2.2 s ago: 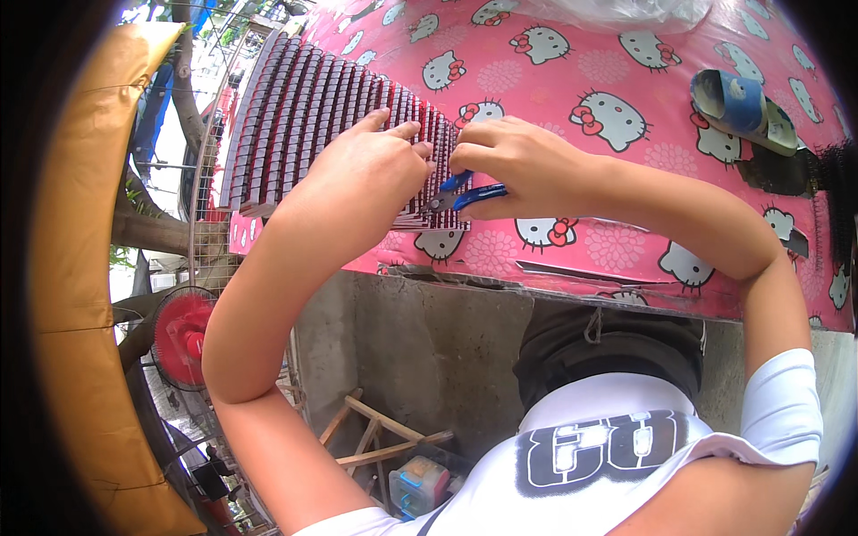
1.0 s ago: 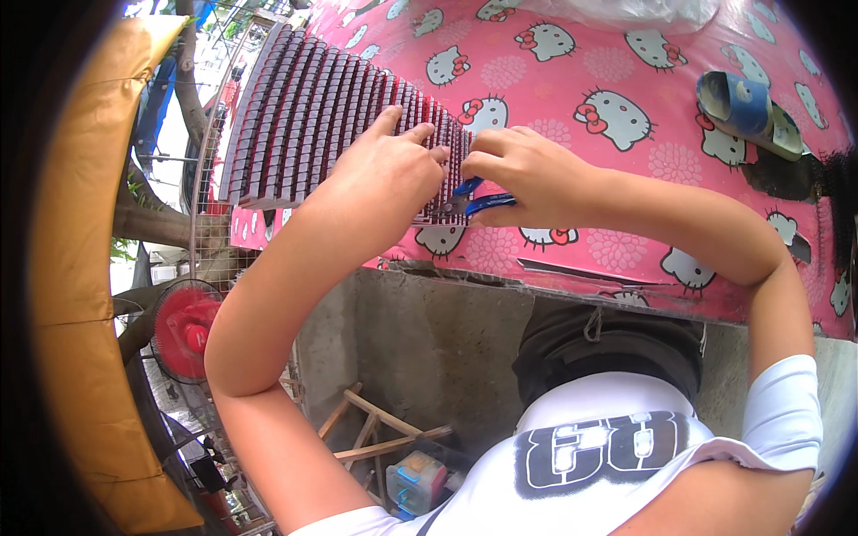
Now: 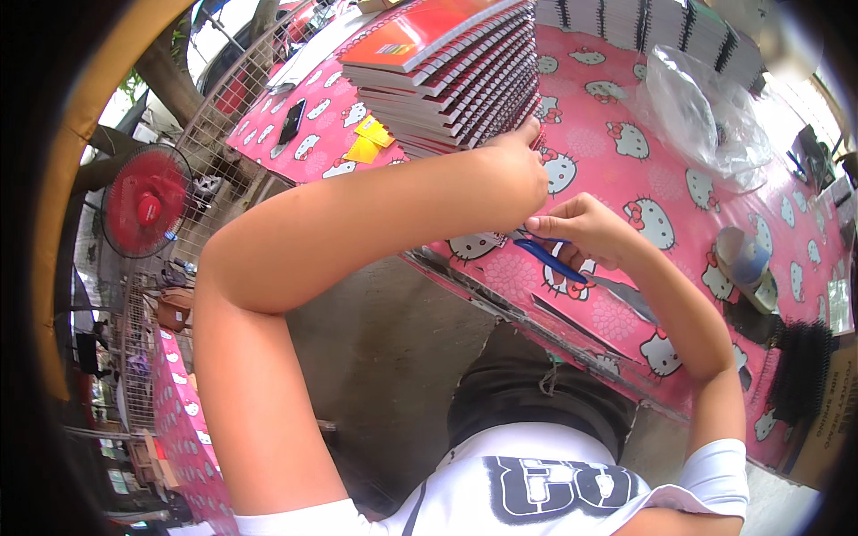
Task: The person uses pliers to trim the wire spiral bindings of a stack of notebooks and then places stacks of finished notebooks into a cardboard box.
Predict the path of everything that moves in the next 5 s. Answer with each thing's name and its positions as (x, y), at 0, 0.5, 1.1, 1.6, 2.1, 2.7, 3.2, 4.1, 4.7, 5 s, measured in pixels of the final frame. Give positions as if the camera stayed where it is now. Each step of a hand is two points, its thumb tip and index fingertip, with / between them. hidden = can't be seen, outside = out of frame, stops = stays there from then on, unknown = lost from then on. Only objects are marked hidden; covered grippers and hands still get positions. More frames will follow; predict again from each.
blue-handled pliers: (542, 251) (541, 239) (538, 241) (550, 240) (553, 254) (535, 241) (546, 247) (548, 246) (560, 254) (555, 247)
left hand: (502, 211)/(501, 203) (502, 216)/(503, 198) (495, 226)/(510, 200) (498, 226)/(509, 200) (510, 221)/(511, 204) (509, 224)/(508, 208) (507, 233)/(516, 215) (509, 240)/(508, 226) (515, 244)/(519, 225) (516, 243)/(518, 220)
right hand: (528, 232)/(537, 241) (533, 250)/(545, 225) (533, 252)/(545, 223) (540, 254)/(554, 225) (537, 236)/(552, 235) (539, 247)/(551, 237) (546, 257)/(551, 220) (541, 262)/(561, 232) (542, 241)/(556, 234) (553, 261)/(559, 222)

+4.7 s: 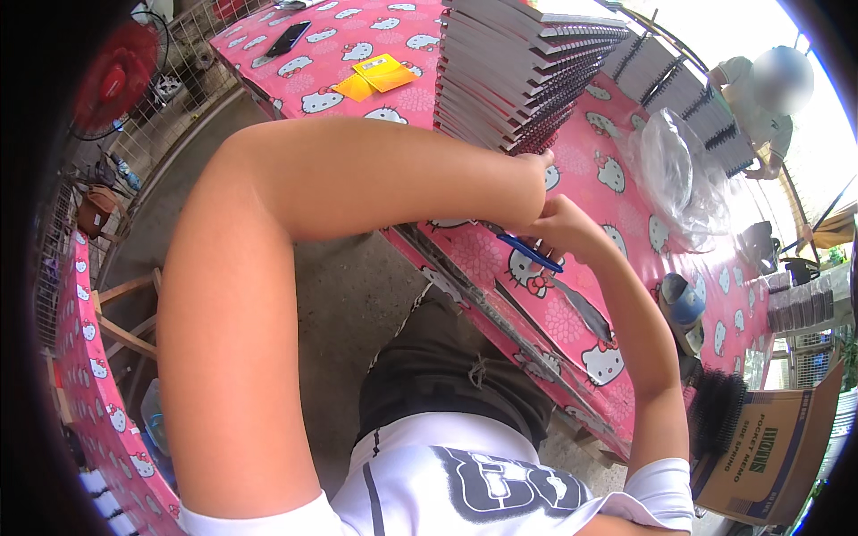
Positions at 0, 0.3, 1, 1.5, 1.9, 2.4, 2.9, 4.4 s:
blue-handled pliers: (526, 248) (523, 240) (541, 240) (595, 272) (595, 272) (595, 272) (595, 272) hidden
stack of spiral notebooks with red cover: (520, 80) (520, 80) (520, 80) (520, 80) (538, 52) (602, 35) (614, 35) hidden
left hand: (483, 226)/(488, 211) (482, 226)/(487, 205) (491, 240)/(499, 220) (439, 208)/(432, 161) (472, 186)/(468, 155) (552, 134)/(546, 96) (576, 109)/(565, 78) (627, 273)/(669, 254)
right hand: (510, 231)/(520, 230) (514, 254)/(528, 220) (520, 246)/(536, 224) (477, 253)/(530, 198) (477, 197)/(532, 166) (560, 145)/(577, 138) (582, 114)/(599, 117) (585, 339)/(595, 343)

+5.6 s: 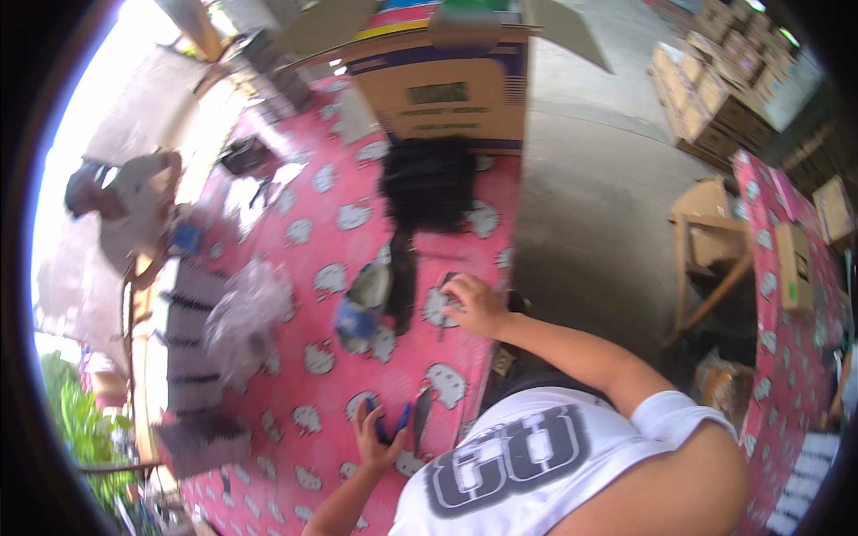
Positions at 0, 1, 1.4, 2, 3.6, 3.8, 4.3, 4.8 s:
blue-handled pliers: (386, 426) (440, 341) (440, 343) (440, 343) hidden hidden hidden hidden
left hand: (404, 431)/(382, 411) (432, 366)/(441, 344) (351, 306)/(338, 285) outside unknown
right hand: (442, 312)/(443, 296) (431, 284)/(421, 269) (541, 221)/(538, 211) (546, 18)/(540, 1) outside outside outside/(634, 7) outside

